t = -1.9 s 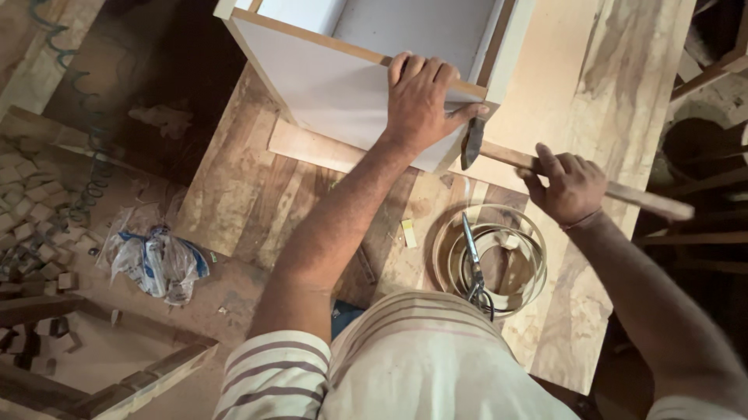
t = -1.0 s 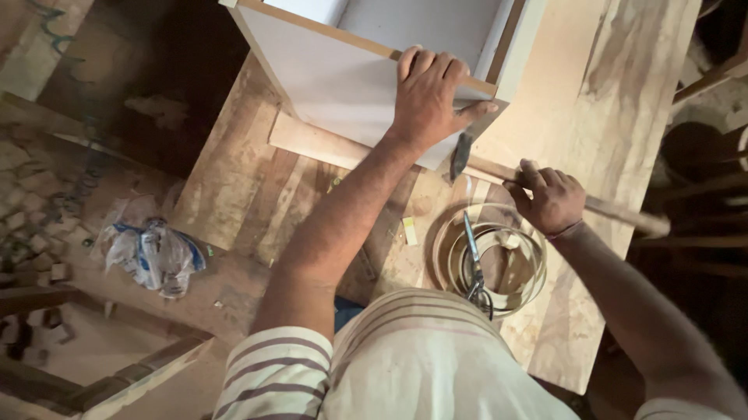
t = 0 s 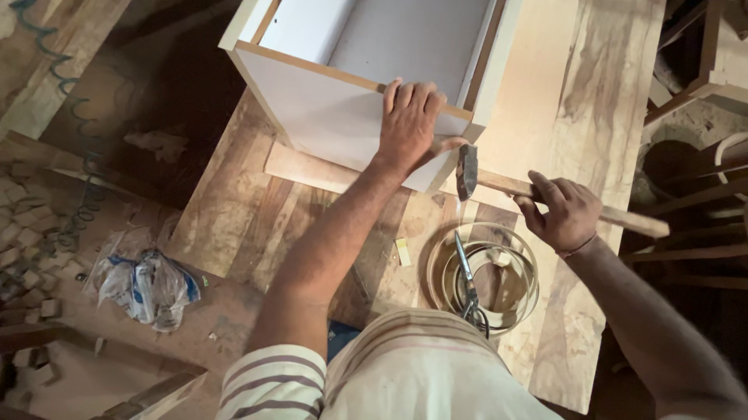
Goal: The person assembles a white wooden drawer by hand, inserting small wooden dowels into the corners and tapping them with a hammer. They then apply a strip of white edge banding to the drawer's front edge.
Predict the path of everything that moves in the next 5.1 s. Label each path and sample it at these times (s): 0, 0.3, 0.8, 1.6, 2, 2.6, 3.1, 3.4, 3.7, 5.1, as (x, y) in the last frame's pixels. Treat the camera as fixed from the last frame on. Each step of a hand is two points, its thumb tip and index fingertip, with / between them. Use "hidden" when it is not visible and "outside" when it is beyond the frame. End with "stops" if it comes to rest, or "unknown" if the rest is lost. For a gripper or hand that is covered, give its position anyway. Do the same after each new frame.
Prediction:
wooden-handled hammer: (554, 199) (555, 194) (555, 190) (556, 187) (551, 195) (539, 255) (527, 220) (522, 208) (519, 207) (516, 217)
left hand: (469, 147)/(440, 98) (465, 142)/(439, 97) (452, 132)/(438, 101) (459, 140)/(438, 104) (449, 125)/(440, 100) (453, 136)/(453, 92) (478, 139)/(451, 98) (476, 137)/(448, 98) (476, 137)/(447, 96) (480, 130)/(451, 91)
right hand: (519, 193)/(532, 173) (516, 182)/(531, 162) (514, 186)/(530, 167) (516, 187)/(533, 167) (508, 185)/(523, 165) (514, 243)/(523, 236) (501, 211)/(508, 197) (491, 202)/(500, 184) (488, 200)/(495, 184) (476, 210)/(484, 198)

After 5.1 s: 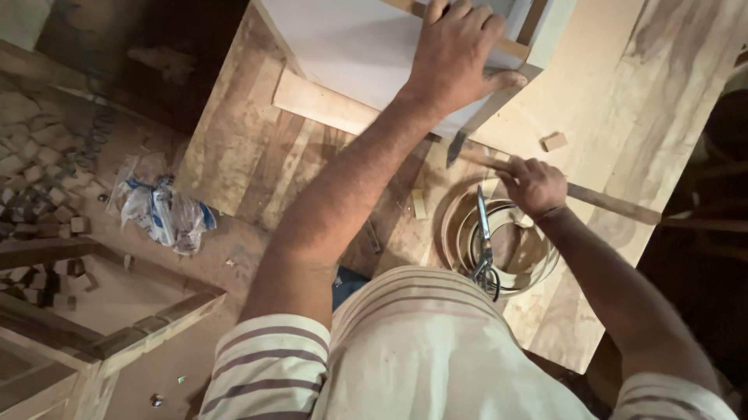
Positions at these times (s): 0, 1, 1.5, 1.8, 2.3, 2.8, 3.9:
wooden-handled hammer: (545, 183) (530, 177) (530, 177) (530, 181) (561, 189) (586, 179) (604, 171)
left hand: (523, 81)/(494, 22) (518, 87)/(504, 7) unknown
right hand: (501, 169)/(512, 157) (488, 175)/(503, 170) (485, 174)/(500, 170) (484, 172)/(498, 169) (514, 182)/(529, 173) (523, 171)/(544, 154) (548, 159)/(569, 145)

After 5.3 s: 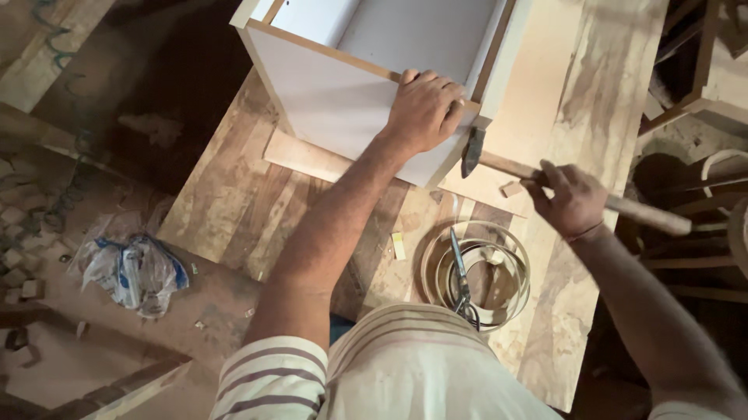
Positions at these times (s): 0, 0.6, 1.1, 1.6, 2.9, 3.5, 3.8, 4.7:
wooden-handled hammer: (568, 188) (559, 189) (567, 192) (570, 190) (585, 183) (583, 181) (592, 188) (506, 341)
left hand: (462, 102)/(462, 96) (461, 105)/(460, 99) (476, 135)/(467, 88) (475, 186)/(470, 95) (481, 188)/(472, 96) (479, 188)/(473, 97) (477, 190)/(473, 104) (480, 143)/(464, 110)
right hand: (527, 182)/(543, 167) (521, 179)/(538, 165) (528, 177)/(544, 165) (529, 180)/(546, 166) (536, 181)/(555, 166) (534, 180)/(551, 168) (533, 183)/(554, 172) (481, 324)/(491, 322)

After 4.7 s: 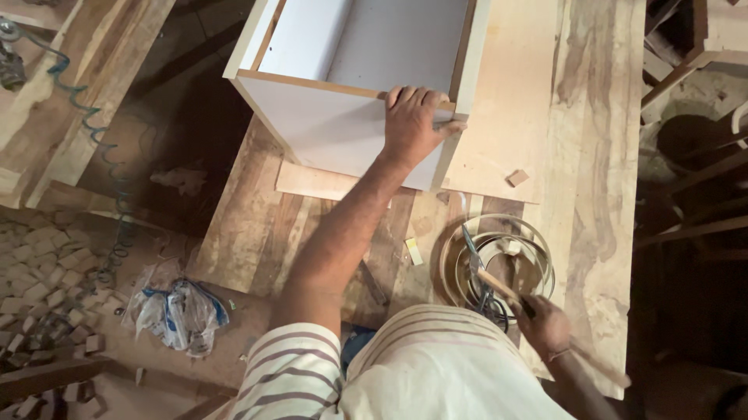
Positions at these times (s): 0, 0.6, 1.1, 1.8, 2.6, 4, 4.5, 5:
wooden-handled hammer: (540, 315) (538, 327) (536, 319) (533, 277) (548, 237) (532, 199) stops
left hand: (464, 127)/(442, 100) (468, 135)/(448, 101) (467, 132)/(442, 85) (427, 166)/(426, 158) (423, 206)/(419, 208) (458, 114)/(448, 94) (463, 118)/(448, 97) (463, 117)/(450, 96)
right hand: (512, 303)/(522, 299) (508, 305)/(518, 301) (505, 304)/(514, 302) (519, 268)/(529, 268) (533, 212)/(546, 209) (458, 138)/(472, 129) (463, 126)/(472, 128) (458, 124)/(478, 115)

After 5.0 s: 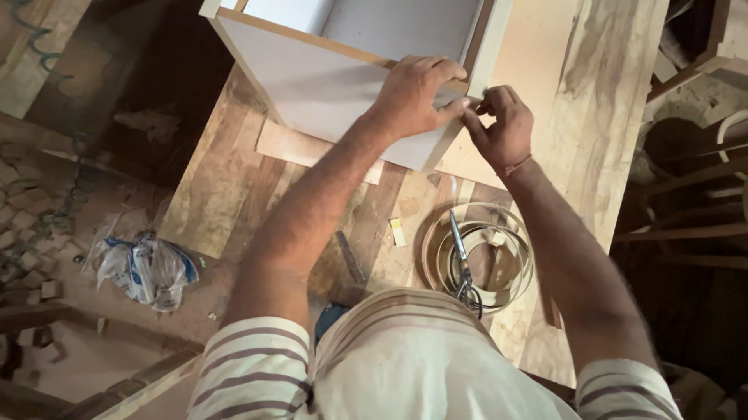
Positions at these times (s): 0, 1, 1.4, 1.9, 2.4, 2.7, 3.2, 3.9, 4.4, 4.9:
thin dark metal blade: (416, 79) (419, 79) (415, 79) (421, 83) (420, 85) (425, 88) (428, 83) (418, 77) (388, 63) (389, 63)
left hand: (467, 107)/(457, 80) (467, 99)/(448, 71) (467, 101)/(448, 69) (472, 107)/(452, 74) (472, 109)/(456, 70) (474, 113)/(458, 73) (474, 109)/(455, 75) (471, 94)/(447, 80) (442, 72)/(409, 71) (444, 74)/(414, 70)
right hand: (461, 112)/(484, 106) (419, 163)/(431, 159) (416, 171)/(429, 162) (422, 160)/(431, 153) (424, 159)/(437, 152) (419, 162)/(432, 153) (452, 111)/(478, 114) (427, 137)/(444, 130) (466, 115)/(493, 116) (432, 166)/(444, 161)

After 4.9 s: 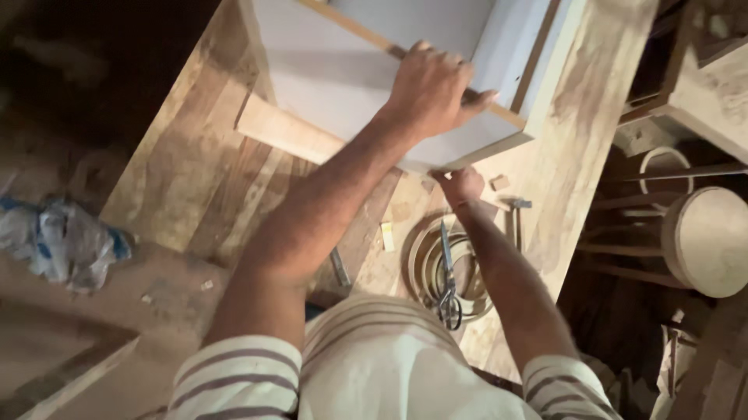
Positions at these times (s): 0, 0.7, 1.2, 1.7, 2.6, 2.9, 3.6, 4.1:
wooden-handled hammer: (518, 240) (518, 240) (518, 240) (518, 240) (537, 283) (526, 246) (532, 212) (531, 208)
thin dark metal blade: (435, 73) (435, 84) (436, 79) (433, 58) (431, 61) (437, 65) (446, 82) (450, 78)
left hand: (494, 100)/(458, 86) (492, 96)/(466, 70) (492, 98)/(459, 85) (488, 82)/(459, 67) (478, 131)/(474, 71) (493, 125)/(474, 76) (497, 126)/(474, 82) (498, 124)/(473, 84)
right hand: (433, 176)/(445, 173) (442, 173)/(454, 167) (426, 180)/(438, 178) (533, 215)/(543, 212) (516, 260)/(526, 261) (507, 216)/(515, 208) (495, 178)/(503, 161) (497, 176)/(505, 160)

